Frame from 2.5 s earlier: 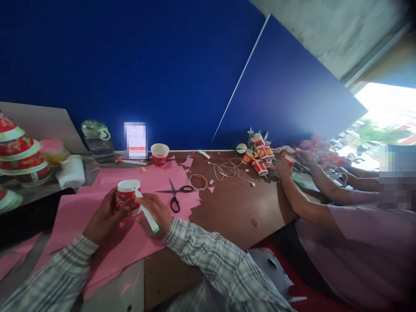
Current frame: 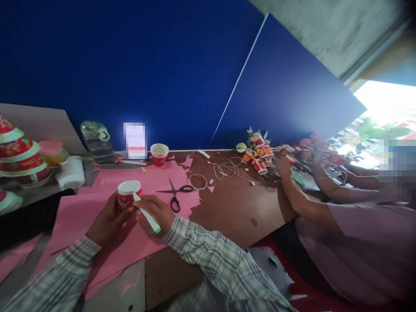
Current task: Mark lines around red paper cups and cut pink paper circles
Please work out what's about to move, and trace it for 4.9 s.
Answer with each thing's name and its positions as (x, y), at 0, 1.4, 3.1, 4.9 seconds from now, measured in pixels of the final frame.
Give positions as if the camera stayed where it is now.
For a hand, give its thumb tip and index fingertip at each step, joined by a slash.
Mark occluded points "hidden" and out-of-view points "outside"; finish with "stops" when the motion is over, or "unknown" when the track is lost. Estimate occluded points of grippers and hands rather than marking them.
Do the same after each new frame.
right hand: (139, 216)/(135, 202) (134, 221)/(131, 209) (141, 213)/(143, 193) (138, 218)/(133, 205)

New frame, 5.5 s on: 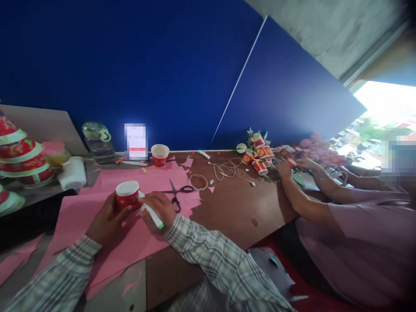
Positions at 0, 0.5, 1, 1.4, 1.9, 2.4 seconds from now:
white marker with green end: (151, 212) (147, 220) (153, 216) (154, 213) (154, 207) (150, 211)
right hand: (142, 212)/(139, 200) (136, 223)/(132, 210) (142, 214)/(138, 205) (143, 212)/(139, 201) (146, 210)/(146, 192) (141, 216)/(139, 197)

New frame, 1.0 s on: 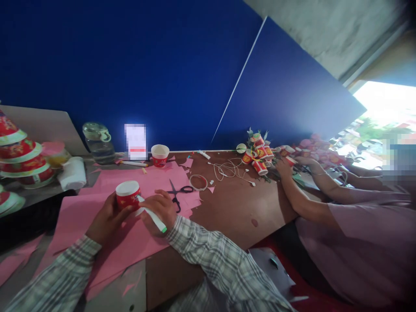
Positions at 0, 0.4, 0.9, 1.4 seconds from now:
white marker with green end: (153, 216) (154, 213) (154, 207) (151, 211)
right hand: (142, 214)/(138, 205) (143, 212)/(139, 201) (146, 210)/(146, 193) (141, 216)/(139, 197)

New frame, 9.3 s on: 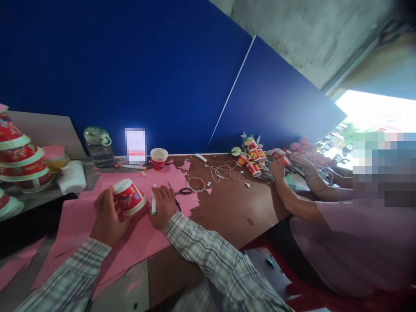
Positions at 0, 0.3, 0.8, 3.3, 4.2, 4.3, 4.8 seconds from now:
red paper cup: (129, 197) (128, 197) hidden (145, 206) (140, 201) (138, 200) (137, 198)
white marker with green end: (154, 201) (153, 199) (153, 198) (132, 180) stops
white marker with yellow end: (133, 166) (133, 166) (133, 166) (129, 166) (149, 169) (155, 173) (160, 186)
right hand: (149, 208)/(153, 187) (145, 210)/(154, 184) (146, 208)/(153, 188) (139, 172)/(141, 166) (161, 176)/(157, 175) (165, 181)/(163, 174) (169, 188)/(167, 186)

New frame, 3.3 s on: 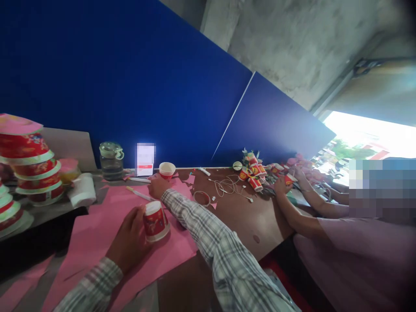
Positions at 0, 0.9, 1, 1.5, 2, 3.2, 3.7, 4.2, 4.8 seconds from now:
red paper cup: (155, 221) (150, 216) stops
white marker with yellow end: (139, 179) (162, 183) (170, 188) (177, 201) (169, 224) (164, 233) (165, 233) (167, 231) (170, 227)
left hand: (153, 236)/(150, 211) (152, 235)/(137, 202) stops
right hand: (148, 185)/(149, 179) (172, 190)/(167, 189) (177, 195)/(174, 188) (183, 203)/(180, 200) (166, 232)/(161, 226) (157, 239)/(154, 233) (158, 239)/(155, 232) (160, 237)/(156, 230) (162, 232)/(161, 225)

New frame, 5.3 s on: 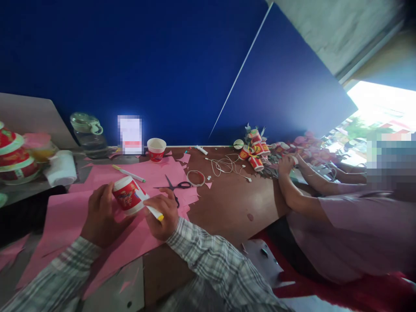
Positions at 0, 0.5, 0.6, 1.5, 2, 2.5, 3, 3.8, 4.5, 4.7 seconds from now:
white marker with yellow end: (150, 206) (151, 210) (153, 207) (156, 203) (160, 205) (159, 202) (159, 206) (162, 202) hidden hidden
left hand: (137, 215)/(113, 183) (136, 214)/(112, 182) (137, 214)/(114, 182) (135, 215)/(112, 181) (134, 215)/(109, 179) (134, 215)/(111, 179) (133, 212)/(106, 177) stops
right hand: (146, 210)/(144, 203) (146, 213)/(143, 207) (149, 208)/(147, 202) (153, 206)/(150, 199) (156, 208)/(152, 201) (156, 204)/(152, 197) (157, 209)/(152, 203) (159, 204)/(155, 198) unknown

